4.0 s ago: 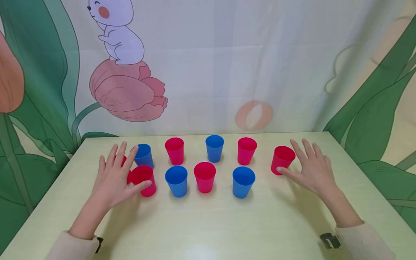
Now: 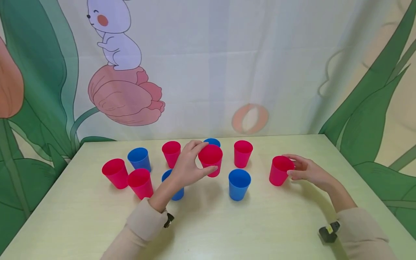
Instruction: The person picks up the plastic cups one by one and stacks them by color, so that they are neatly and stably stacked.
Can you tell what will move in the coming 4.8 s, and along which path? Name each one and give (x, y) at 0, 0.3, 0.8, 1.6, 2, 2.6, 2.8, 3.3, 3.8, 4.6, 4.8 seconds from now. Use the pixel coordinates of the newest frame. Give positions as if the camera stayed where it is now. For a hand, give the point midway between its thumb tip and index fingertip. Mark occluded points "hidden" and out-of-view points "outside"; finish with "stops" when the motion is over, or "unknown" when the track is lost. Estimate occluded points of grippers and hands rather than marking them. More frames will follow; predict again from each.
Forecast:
red plastic cup: (211, 160) (217, 155) (233, 152) (258, 148) (270, 149) (278, 151) (280, 152) (282, 158) (283, 165) stops
left hand: (213, 154) (218, 149) (232, 145) (255, 142) (266, 143) (273, 144) (276, 145) (276, 149) (277, 153) (276, 154) (274, 153)

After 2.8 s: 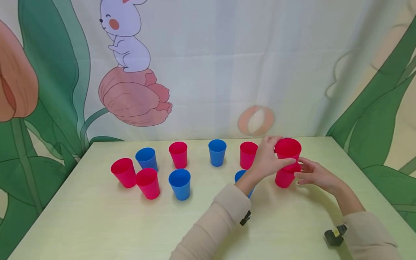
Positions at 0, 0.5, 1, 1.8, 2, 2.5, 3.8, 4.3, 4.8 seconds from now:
red plastic cup: (287, 154) (288, 160) (289, 166) stops
left hand: (282, 146) (283, 151) (283, 154) (282, 156) (280, 155) (272, 148) (249, 141) (248, 144) (246, 147)

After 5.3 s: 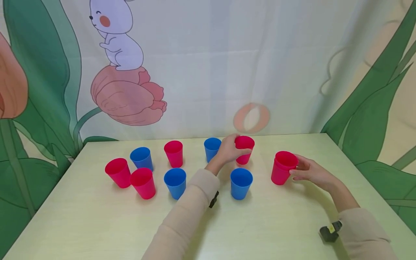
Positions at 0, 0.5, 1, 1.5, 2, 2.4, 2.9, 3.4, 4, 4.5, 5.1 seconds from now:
red plastic cup: (244, 149) (245, 147) (246, 145) (249, 143) (255, 141) (264, 143) (275, 144) (285, 143) (286, 151) (286, 156) (286, 161)
left hand: (242, 141) (243, 139) (244, 138) (247, 135) (252, 133) (261, 135) (272, 137) (280, 135) (281, 142) (280, 147) (279, 151)

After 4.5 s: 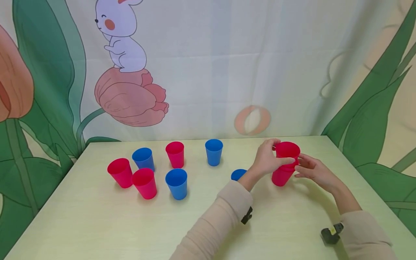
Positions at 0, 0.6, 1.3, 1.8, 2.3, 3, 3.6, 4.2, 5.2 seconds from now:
left hand: (280, 148) (280, 153) (280, 155) (280, 149) (279, 149) (257, 155) (229, 166) (201, 167) (162, 170)

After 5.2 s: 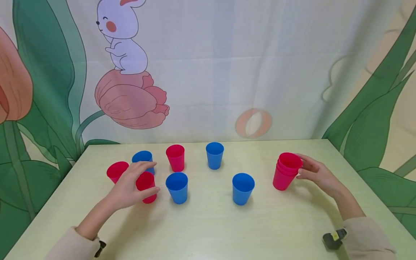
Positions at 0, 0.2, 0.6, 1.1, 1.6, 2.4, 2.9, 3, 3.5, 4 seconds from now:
red plastic cup: (147, 187) (147, 187) (147, 187) (145, 186) (146, 184) (148, 185) (147, 182) (147, 181) (153, 174) (158, 170)
left hand: (162, 173) (159, 173) (155, 176) (151, 178) (148, 176) (149, 176) (149, 172) (149, 172) (153, 167) (159, 163)

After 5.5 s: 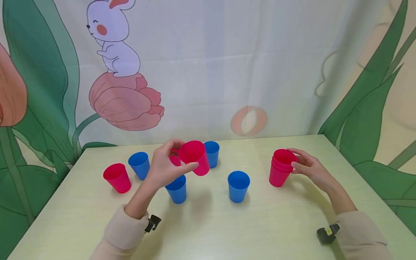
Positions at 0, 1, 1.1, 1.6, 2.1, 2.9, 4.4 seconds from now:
red plastic cup: (195, 157) (226, 147) (229, 147) (242, 144) (262, 143) (280, 142) (285, 156)
left hand: (192, 151) (221, 141) (224, 140) (236, 138) (256, 138) (273, 135) (278, 145)

